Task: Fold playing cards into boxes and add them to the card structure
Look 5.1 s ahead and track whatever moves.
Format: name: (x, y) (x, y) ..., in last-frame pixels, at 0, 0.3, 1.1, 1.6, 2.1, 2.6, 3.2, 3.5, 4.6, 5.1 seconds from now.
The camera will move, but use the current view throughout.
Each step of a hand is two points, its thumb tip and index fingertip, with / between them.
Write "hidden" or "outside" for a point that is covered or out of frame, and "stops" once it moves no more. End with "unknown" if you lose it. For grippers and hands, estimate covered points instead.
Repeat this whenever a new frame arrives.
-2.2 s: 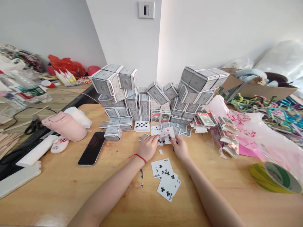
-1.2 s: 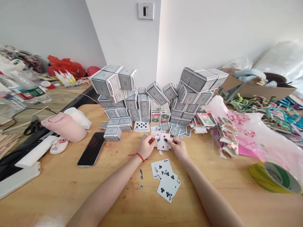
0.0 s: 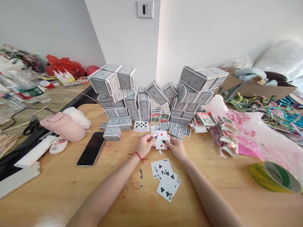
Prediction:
left hand: (156, 139)/(157, 138) (156, 139)/(157, 138) (157, 140)/(157, 140) (155, 141)/(158, 143) (159, 142)/(160, 142) (160, 142)/(159, 143) (157, 138)/(155, 143) (156, 137)/(154, 146) (164, 146)/(164, 141) (164, 147)/(165, 140)
right hand: (165, 142)/(163, 140) (164, 142)/(163, 140) (165, 142)/(165, 142) (165, 142)/(165, 142) (165, 143)/(164, 142) (165, 143)/(164, 142) (162, 144)/(163, 144) (161, 145)/(161, 145) (164, 144)/(163, 147) (167, 142)/(167, 151)

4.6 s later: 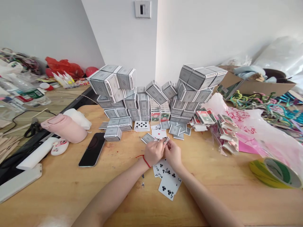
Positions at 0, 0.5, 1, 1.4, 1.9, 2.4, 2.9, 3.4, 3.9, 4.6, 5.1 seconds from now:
pair of red diamond playing cards: (165, 142) (165, 143) (161, 142) (159, 143) (161, 144) (162, 145) (161, 144) (162, 145) (161, 147) (160, 150) (160, 147)
left hand: (164, 145)/(165, 140) (164, 146)/(165, 139) (156, 140)/(155, 149) (156, 139)/(152, 148) (159, 139)/(157, 149) (158, 140)/(161, 142) (156, 141)/(159, 137) (157, 140)/(160, 139) (156, 141)/(159, 140) (156, 143)/(159, 146) (158, 139)/(159, 142)
right hand: (165, 143)/(163, 146) (167, 141)/(167, 150) (168, 139)/(166, 147) (164, 144)/(165, 146) (164, 141)/(167, 146) (167, 140)/(168, 150) (167, 141)/(164, 143) (167, 141)/(167, 141) (166, 142)/(166, 141) (164, 143)/(163, 145) (166, 141)/(167, 144)

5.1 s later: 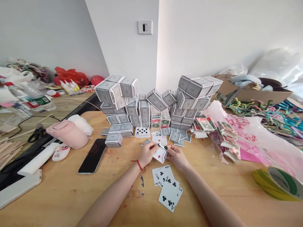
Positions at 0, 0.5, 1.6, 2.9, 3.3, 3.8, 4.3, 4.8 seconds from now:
pair of red diamond playing cards: (160, 154) (160, 152) (162, 154) (163, 150) (162, 149) (162, 148) (161, 150) (160, 151)

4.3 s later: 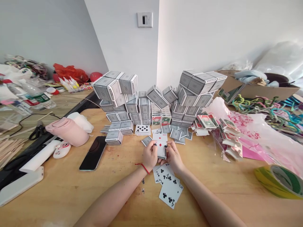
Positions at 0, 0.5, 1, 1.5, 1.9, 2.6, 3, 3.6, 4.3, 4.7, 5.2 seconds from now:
pair of red diamond playing cards: (161, 148) (161, 149) (161, 150) (160, 152) (159, 152) (162, 151) (161, 151) (159, 152) (160, 153) (160, 157) (159, 156)
left hand: (155, 146)/(159, 145) (156, 145)/(159, 143) (157, 145)/(159, 145) (156, 147)/(159, 148) (156, 144)/(158, 147) (160, 145)/(161, 146) (160, 145)/(163, 145) (160, 144)/(158, 147) (161, 146)/(158, 151) (163, 148)/(158, 154) (163, 146)/(160, 152)
right hand: (165, 147)/(166, 147) (165, 146)/(165, 145) (165, 147)/(165, 146) (164, 149)/(166, 147) (165, 147)/(163, 147) (165, 147)/(165, 149) (164, 147)/(165, 150) (162, 149)/(162, 151) (162, 151)/(162, 153) (162, 155)/(163, 157) (162, 152)/(165, 156)

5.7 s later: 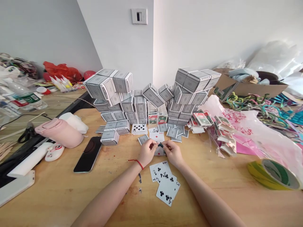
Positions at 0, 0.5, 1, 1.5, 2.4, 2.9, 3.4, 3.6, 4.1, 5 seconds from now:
left hand: (158, 144)/(157, 147) (159, 146)/(155, 150) (157, 146)/(158, 147) (158, 146)/(158, 147) (155, 145)/(158, 142) (156, 145)/(158, 145) (153, 148)/(161, 142) (156, 148)/(158, 136) (155, 143)/(157, 141) (159, 149)/(162, 146)

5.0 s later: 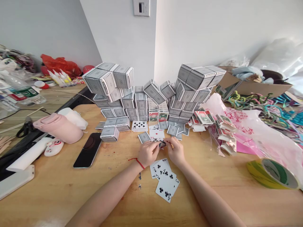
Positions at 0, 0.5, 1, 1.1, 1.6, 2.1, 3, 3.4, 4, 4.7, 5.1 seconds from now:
pair of red diamond playing cards: (162, 144) (162, 142) (163, 144) (163, 144) (162, 141) (161, 143) (162, 146) (160, 140) (164, 139) (161, 144) (161, 144)
left hand: (159, 146)/(162, 144) (157, 144)/(160, 139) (159, 146)/(162, 146) (159, 146)/(163, 145) (158, 144)/(158, 137) (156, 144)/(158, 136) (157, 143)/(161, 139) (151, 139)/(152, 135) (158, 144)/(156, 141) (160, 151)/(158, 153) (158, 151)/(158, 153)
right hand: (168, 142)/(163, 143) (168, 139)/(167, 140) (166, 143)/(164, 143) (167, 142)/(164, 143) (165, 142)/(166, 136) (166, 144)/(164, 135) (164, 142)/(159, 140) (167, 139)/(164, 139) (170, 137)/(164, 134) (165, 141)/(163, 137) (163, 144)/(164, 138)

